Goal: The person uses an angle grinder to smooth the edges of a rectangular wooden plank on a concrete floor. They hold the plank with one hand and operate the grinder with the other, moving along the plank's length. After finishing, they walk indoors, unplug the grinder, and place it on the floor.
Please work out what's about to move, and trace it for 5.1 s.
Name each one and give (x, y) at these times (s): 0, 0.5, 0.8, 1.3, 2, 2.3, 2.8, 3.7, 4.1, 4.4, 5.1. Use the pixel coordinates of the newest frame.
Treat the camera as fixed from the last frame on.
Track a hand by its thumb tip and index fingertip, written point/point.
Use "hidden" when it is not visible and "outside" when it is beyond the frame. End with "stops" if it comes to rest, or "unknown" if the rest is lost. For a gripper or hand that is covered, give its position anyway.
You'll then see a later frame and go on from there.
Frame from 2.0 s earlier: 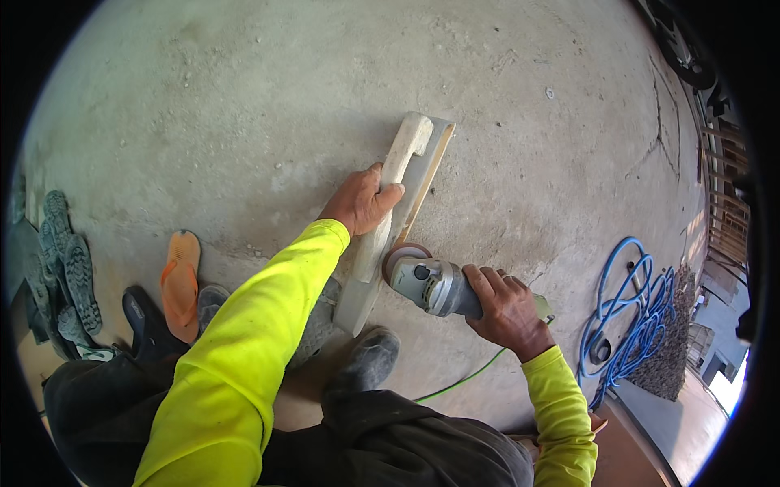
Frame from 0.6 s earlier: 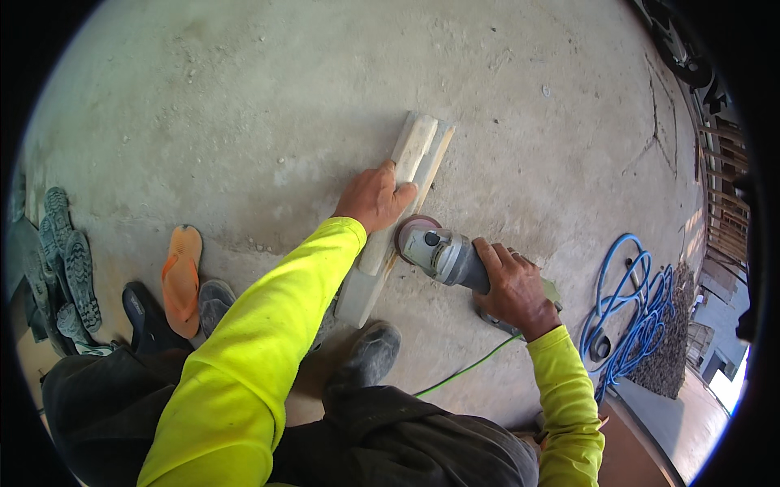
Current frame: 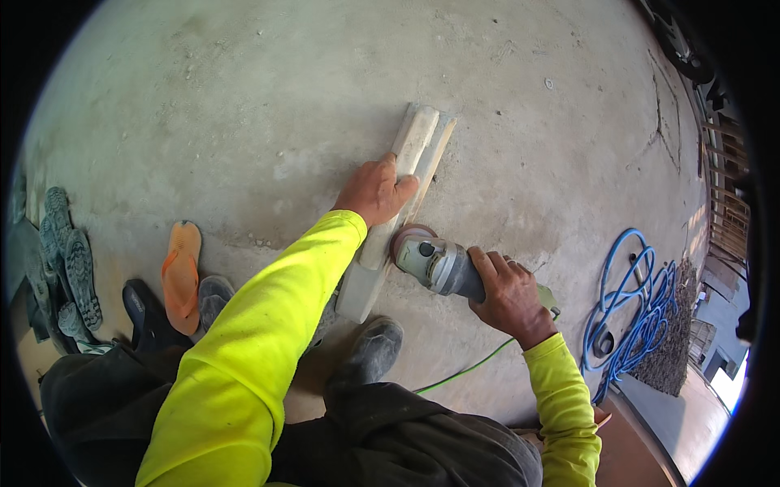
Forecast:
wooden plank float with handle: (395, 212) (395, 211) (396, 211) (395, 211) (399, 183) (392, 184) stops
angle grinder with green cord: (463, 272) (474, 246) (468, 259) (500, 234) (481, 295) (449, 311) (455, 267) (447, 288) (442, 295) (457, 262) (457, 252)
left hand: (412, 178)/(388, 175) (411, 178)/(387, 172) (411, 179)/(388, 170) (411, 178)/(385, 168) (403, 132)/(385, 131) (394, 136)/(374, 126) (399, 136)/(376, 125) (402, 136)/(377, 127) (402, 136)/(377, 128) (401, 137)/(378, 132) (400, 137)/(378, 135)
right hand: (476, 292)/(472, 248) (489, 268)/(485, 222) (484, 278)/(472, 235) (514, 263)/(518, 214) (476, 320)/(498, 277) (459, 331)/(462, 287) (467, 289)/(471, 245) (464, 298)/(457, 265) (460, 303)/(450, 271) (474, 281)/(467, 240) (471, 273)/(465, 230)

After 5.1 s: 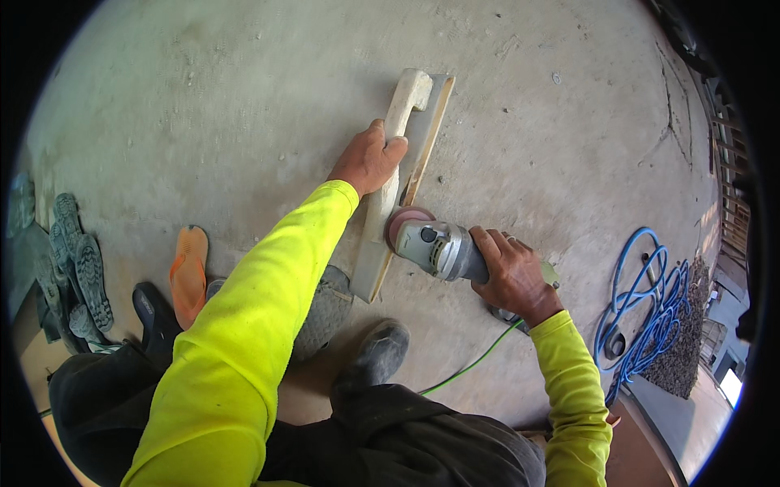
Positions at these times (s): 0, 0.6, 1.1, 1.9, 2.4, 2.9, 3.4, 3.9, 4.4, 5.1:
wooden plank float with handle: (397, 185) (394, 186) (394, 183) (370, 160) (364, 225) (366, 247) (360, 242) (361, 162) (360, 153) (401, 204)
angle grinder with green cord: (463, 254) (478, 232) (514, 181) (502, 340) (495, 342) (486, 343) (481, 352) (478, 360) (472, 354) (478, 354)
left hand: (403, 138)/(382, 135) (401, 141)/(381, 138) (398, 137)/(381, 137) (354, 151)/(361, 120) (313, 243)/(329, 200) (308, 262)/(334, 225) (312, 250)/(365, 218) (342, 108)/(389, 120) (368, 196)/(329, 173) (406, 198)/(386, 159)
right hand: (477, 276)/(471, 232) (493, 258)/(487, 212) (520, 214)/(531, 165) (478, 360)/(505, 340) (468, 358)/(495, 341) (461, 357)/(486, 344) (458, 366)/(484, 354) (454, 375)/(483, 358) (449, 371)/(478, 352) (463, 381)/(496, 331)

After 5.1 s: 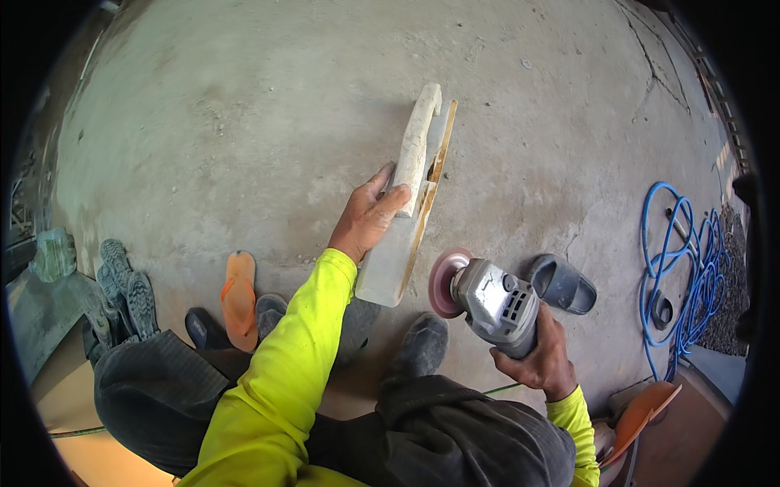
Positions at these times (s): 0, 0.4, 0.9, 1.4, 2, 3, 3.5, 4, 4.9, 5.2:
wooden plank float with handle: (411, 197) (404, 200) (400, 201) (397, 202) (397, 204) (395, 203) (394, 202) stops
angle grinder with green cord: (507, 319) (466, 328) (469, 293) (477, 267) (462, 281) (461, 295) (449, 311) (478, 257) (479, 220) (484, 205)
left hand: (409, 186)/(394, 167) (400, 193)/(386, 171) (391, 197)/(378, 177) (386, 197)/(377, 180) (385, 198)/(379, 179) (384, 194)/(378, 178) (383, 196)/(376, 176) stops
right hand: (498, 351)/(519, 293) (474, 357)/(477, 301) (478, 320)/(483, 265) (479, 300)/(482, 245) (469, 312)/(472, 255) (470, 321)/(471, 267) (468, 331)/(455, 279) (481, 287)/(485, 235) (484, 251)/(488, 204) (485, 236)/(493, 194)

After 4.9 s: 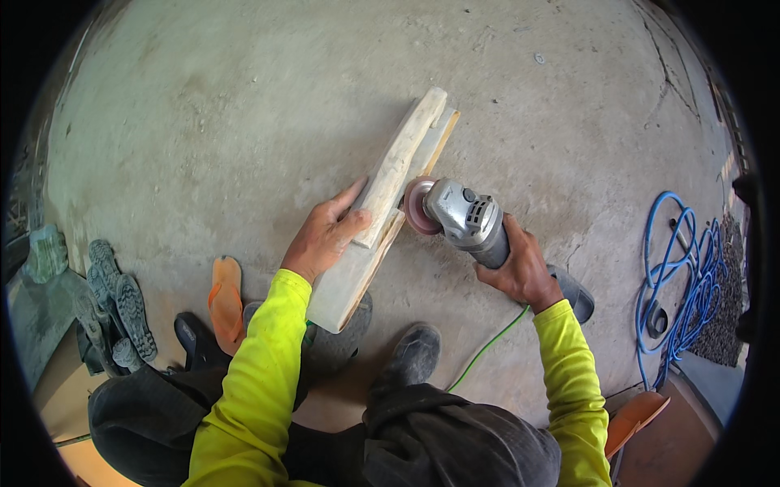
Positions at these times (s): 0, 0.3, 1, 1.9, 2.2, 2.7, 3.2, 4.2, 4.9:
wooden plank float with handle: (386, 211) (383, 209) (383, 208) (365, 163) (352, 156) (353, 153) (366, 173) (362, 186) (357, 187)
angle grinder with green cord: (480, 231) (486, 215) (500, 175) (536, 310) (532, 331) (526, 321) (501, 322) (470, 317) (456, 327)
left hand: (370, 211)/(360, 181) (369, 209)/(361, 180) (365, 213)/(353, 183) (320, 199)/(313, 162) (340, 162)/(330, 149) (394, 150)/(393, 122) (377, 181)/(401, 177) (374, 197)/(390, 198) (372, 201)/(390, 202)
right hand: (483, 265)/(491, 214) (486, 248)/(496, 203) (496, 202)/(511, 167) (512, 326)/(532, 297) (506, 350)/(526, 326) (502, 342)/(530, 313) (487, 349)/(514, 303) (469, 343)/(494, 297) (458, 357)/(481, 310)

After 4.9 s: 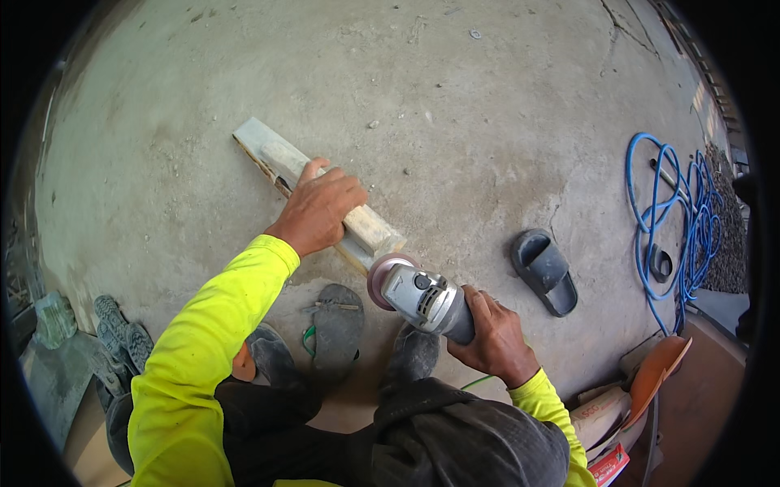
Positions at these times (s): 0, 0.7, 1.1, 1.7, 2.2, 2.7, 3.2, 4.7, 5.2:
wooden plank float with handle: (321, 196) (318, 196) (329, 182) (372, 184) (392, 199) (406, 181) stops
angle grinder with green cord: (444, 309) (446, 301) (489, 285) (462, 306) (420, 321) (438, 292) (443, 274) (439, 286) (452, 257)
left hand: (337, 206)/(354, 203) (331, 207)/(343, 204) (322, 235)/(335, 233) (349, 205)/(342, 181) (377, 214)/(369, 187) (393, 186)/(383, 167) stops
right hand: (454, 339)/(464, 287) (450, 328)/(466, 278) (482, 314)/(502, 276) (462, 333)/(477, 286) (434, 344)/(429, 297) (456, 317)/(454, 273) (461, 303)/(458, 257) (457, 303)/(452, 259) (469, 282)/(469, 237)

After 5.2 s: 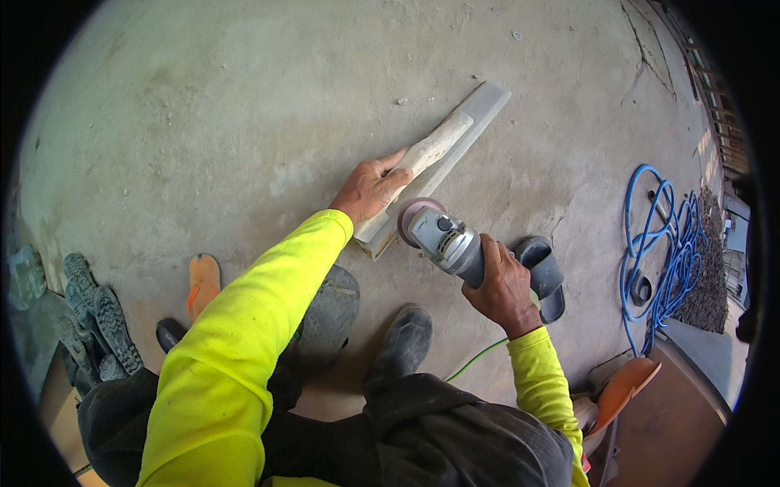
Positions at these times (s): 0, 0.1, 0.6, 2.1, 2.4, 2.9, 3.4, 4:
angle grinder with green cord: (459, 252) (474, 235) (467, 241) (491, 218) (501, 210) (511, 192) (526, 166) (532, 159)
right hand: (473, 279)/(481, 235) (480, 271)/(492, 228) (475, 274)/(485, 232) (495, 249)/(510, 207) (502, 243)/(519, 202) (512, 221)/(528, 185) (523, 196)/(542, 164) (531, 188)/(548, 156)

